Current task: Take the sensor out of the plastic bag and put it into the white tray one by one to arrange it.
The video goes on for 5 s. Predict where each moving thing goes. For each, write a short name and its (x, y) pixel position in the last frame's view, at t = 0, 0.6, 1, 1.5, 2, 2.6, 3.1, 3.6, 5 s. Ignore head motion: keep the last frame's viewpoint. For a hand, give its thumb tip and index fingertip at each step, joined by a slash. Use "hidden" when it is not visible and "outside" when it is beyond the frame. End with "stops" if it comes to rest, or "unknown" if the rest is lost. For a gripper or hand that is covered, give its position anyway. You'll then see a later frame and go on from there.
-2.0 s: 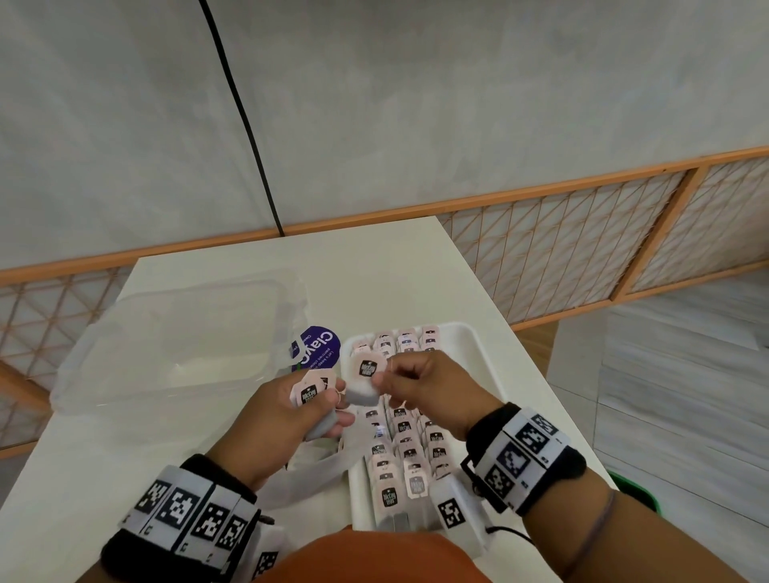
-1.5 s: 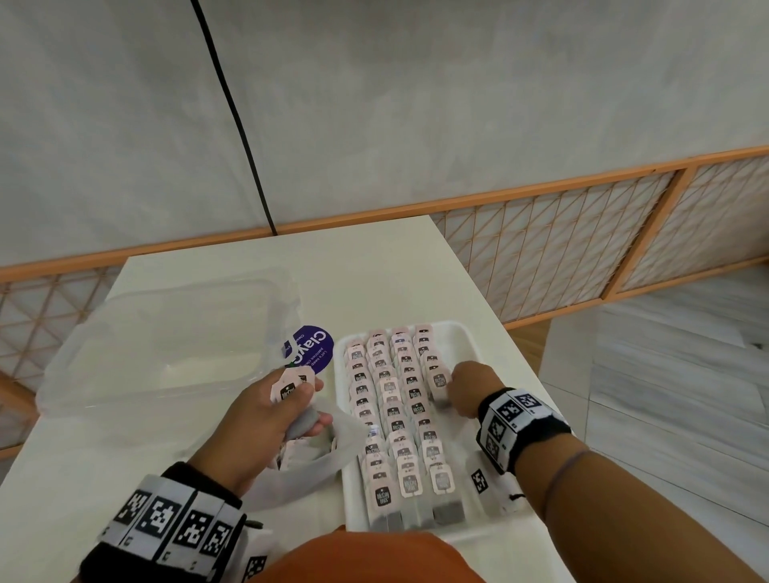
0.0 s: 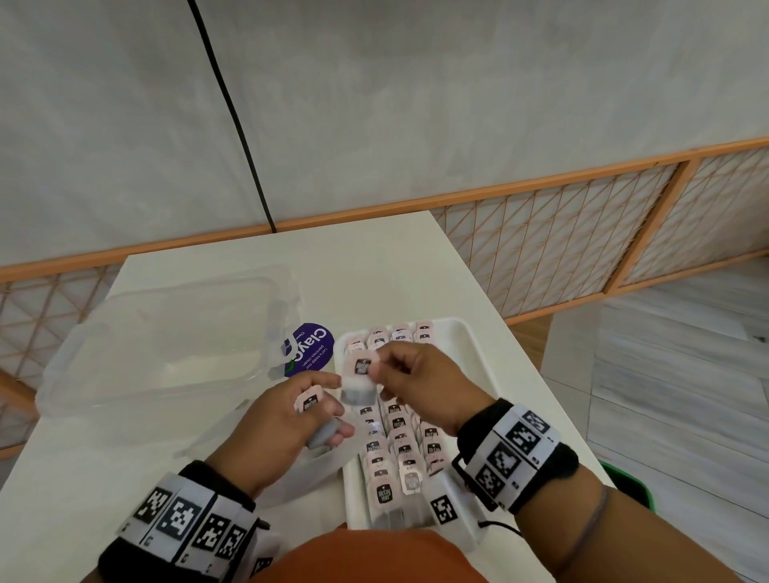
translucent plastic bag: (300, 471) (300, 471) (300, 471) (300, 471) (300, 471) (300, 471) (296, 448) (283, 454) (277, 462)
small pink sensor packet: (359, 374) (442, 389) (440, 392) hidden hidden (439, 391) (439, 391) hidden hidden
small pink sensor packet: (312, 405) (294, 400) (288, 395) (320, 389) (356, 420) (450, 406) (442, 408) stops
left hand: (336, 401)/(344, 386) (317, 394)/(324, 382) (306, 386)/(321, 401) (339, 387)/(352, 366) (366, 419)/(360, 362) (298, 415)/(306, 398) (281, 447)/(295, 432) (315, 497)/(288, 397) (304, 390)/(309, 457)
right hand: (369, 367)/(370, 379) (453, 389)/(460, 387) (451, 389)/(459, 390) (349, 397)/(349, 389) (363, 424)/(379, 425) (449, 423)/(471, 416) (458, 401)/(465, 413) (348, 465)/(319, 444) (327, 422)/(341, 439)

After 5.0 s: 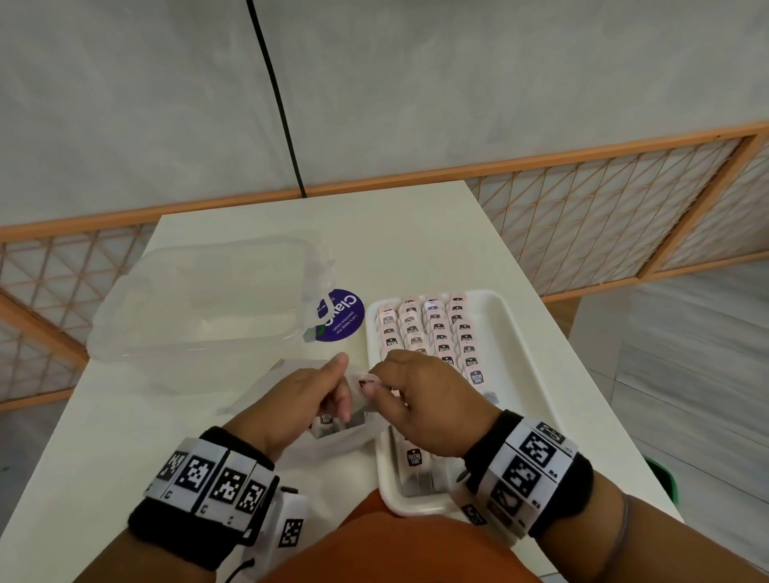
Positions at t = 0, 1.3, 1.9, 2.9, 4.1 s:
translucent plastic bag: (327, 415) (338, 412) (328, 416) (338, 415) (353, 431)
small pink sensor packet: (365, 387) (484, 393) stops
left hand: (341, 351)/(347, 416) (328, 371)/(337, 419) (313, 406)/(317, 401) (334, 389)/(333, 395) (380, 360)/(383, 342)
right hand: (367, 383)/(378, 400) (495, 396)/(506, 394) (392, 421)/(359, 403) (388, 411)/(376, 385) (385, 359)/(403, 360)

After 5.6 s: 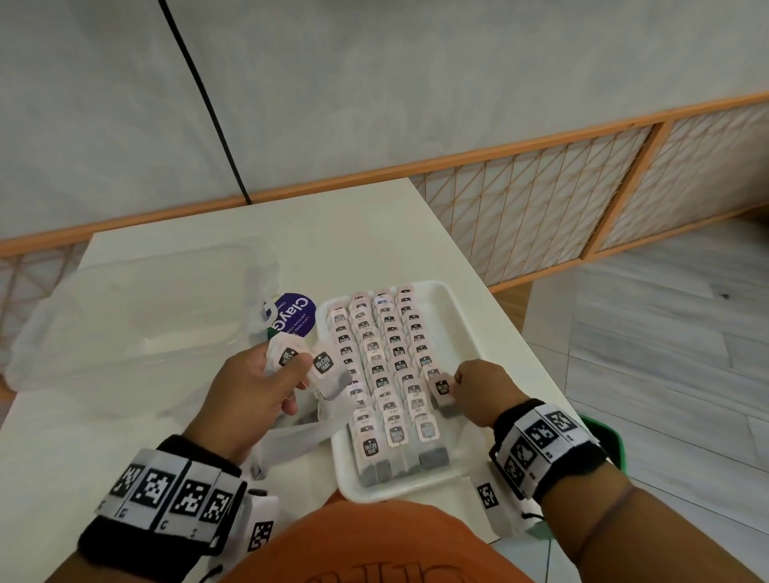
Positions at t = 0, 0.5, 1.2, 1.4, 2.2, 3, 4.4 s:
small pink sensor packet: (324, 367) (327, 373) (391, 366) (445, 383) (446, 402) (447, 405) hidden
small pink sensor packet: (286, 356) (288, 361) (309, 354) (309, 356) (321, 367) (416, 351) hidden
small pink sensor packet: hidden hidden hidden hidden hidden (300, 356) (348, 377)
left hand: (305, 354)/(306, 370) (307, 359)/(307, 379) (325, 348)/(329, 365) (305, 345)/(323, 354) (321, 364)/(337, 359) (307, 348)/(317, 362) (346, 379)/(342, 379)
right hand: (456, 385)/(461, 384) (449, 392)/(455, 380) (400, 361)/(411, 379) (455, 374)/(460, 389) (458, 395)/(453, 381) (426, 351)/(429, 359) (385, 381)/(380, 367)

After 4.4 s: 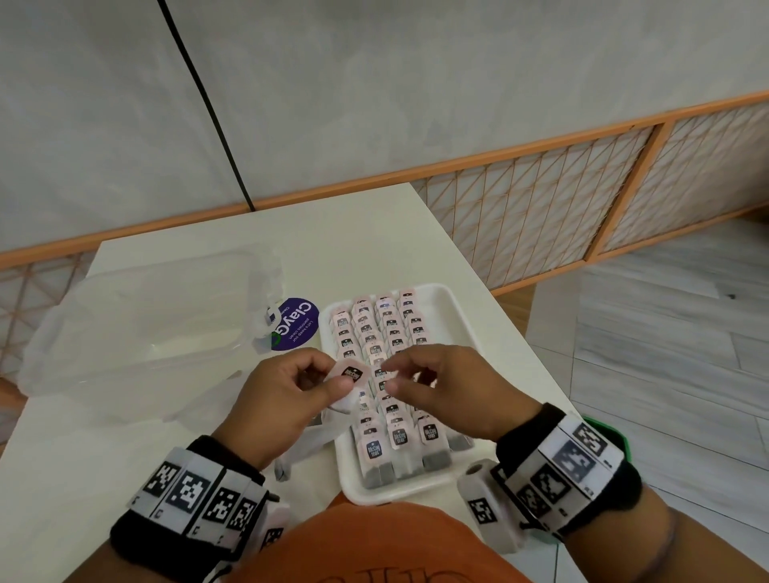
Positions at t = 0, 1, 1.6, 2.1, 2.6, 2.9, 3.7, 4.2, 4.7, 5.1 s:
translucent plastic bag: (306, 435) (306, 435) (306, 435) (306, 435) (306, 435) (306, 435) (306, 435) (306, 435) (282, 415) (277, 421)
small pink sensor packet: (350, 379) (459, 427) (461, 426) (456, 426) hidden hidden hidden (455, 418) stops
small pink sensor packet: hidden hidden hidden hidden hidden (287, 349) (354, 343) (429, 298) stops
left hand: (348, 381)/(344, 381) (327, 365)/(324, 371) (320, 368)/(318, 374) (314, 360)/(315, 371) (255, 285)/(291, 284) (260, 308)/(265, 296) (311, 366)/(315, 358) (272, 391)/(279, 389) (247, 407)/(247, 415) (213, 416)/(224, 414)
right hand: (386, 383)/(382, 369) (454, 442)/(466, 410) (456, 434)/(462, 410) (461, 418)/(460, 417) (284, 405)/(288, 337) (282, 347)/(298, 344) (351, 335)/(358, 343) (434, 289)/(438, 292) (428, 282)/(432, 273) (287, 369)/(280, 374)

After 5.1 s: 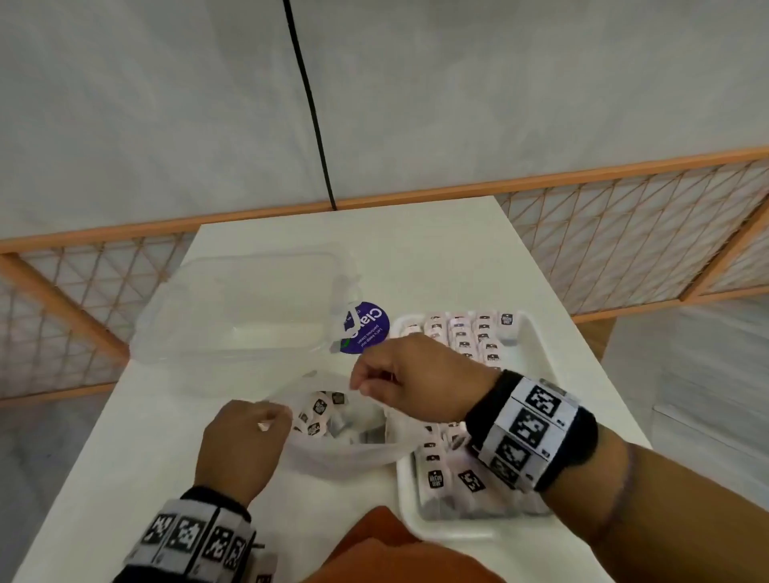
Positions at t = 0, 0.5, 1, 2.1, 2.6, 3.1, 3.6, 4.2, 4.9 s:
translucent plastic bag: (342, 427) (343, 433) (350, 421) (370, 423) stops
small pink sensor packet: hidden hidden hidden (381, 357) (399, 352) (409, 342) (526, 332) (529, 335) (508, 331)
small pink sensor packet: hidden hidden hidden hidden hidden (369, 334) (351, 337) (355, 339) (347, 343)
left hand: (286, 412)/(297, 412) (303, 425)/(327, 367) (315, 417)/(359, 365) (299, 416)/(291, 382) (427, 429)/(391, 304) (382, 333)/(389, 330) (356, 342)/(373, 357) (364, 344)/(376, 355) (345, 353)/(370, 362)
right hand: (367, 383)/(358, 385) (341, 468)/(306, 407) (331, 418)/(324, 401) (388, 360)/(412, 377) (393, 349)/(420, 363) (420, 329)/(413, 361) (534, 320)/(524, 314) (544, 330)/(520, 328) (516, 314)/(515, 317)

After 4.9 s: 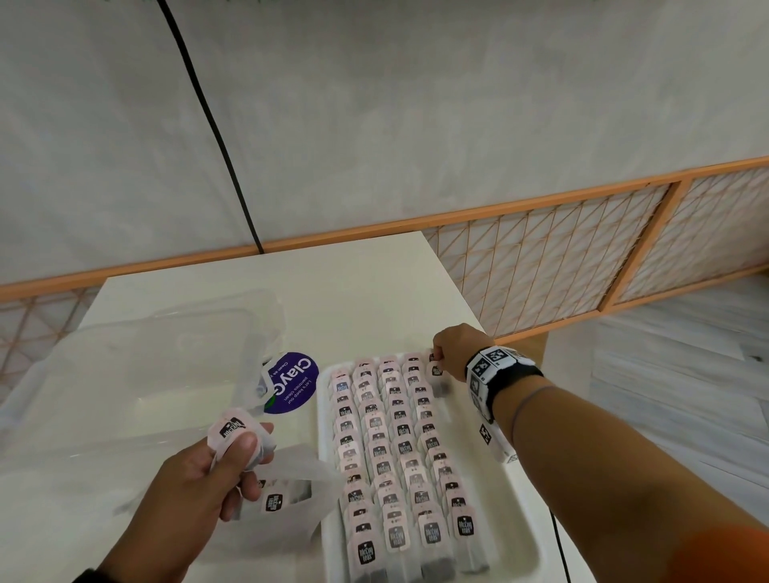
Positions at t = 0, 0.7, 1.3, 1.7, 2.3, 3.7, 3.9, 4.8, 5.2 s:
small pink sensor packet: (236, 432) (309, 423) (442, 379) (444, 380) (443, 383) (438, 387) (438, 387) hidden hidden
small pink sensor packet: hidden (276, 432) (269, 444) (257, 450) (252, 451) (303, 439) (315, 449) (448, 388) (445, 387)
left hand: (248, 431)/(276, 439) (297, 431)/(307, 444) (283, 435)/(306, 440) (272, 437)/(291, 445) (264, 439)/(288, 446) (324, 447)/(296, 449) (318, 463)/(306, 467) (265, 452)/(266, 461) (257, 462)/(258, 468)
right hand: (442, 353)/(442, 355) (351, 371)/(353, 374) (446, 364)/(450, 375) (452, 374)/(457, 374) (442, 389)/(448, 390) (310, 452)/(305, 440) (320, 443)/(319, 444) (459, 383)/(464, 383) (455, 376)/(459, 374)

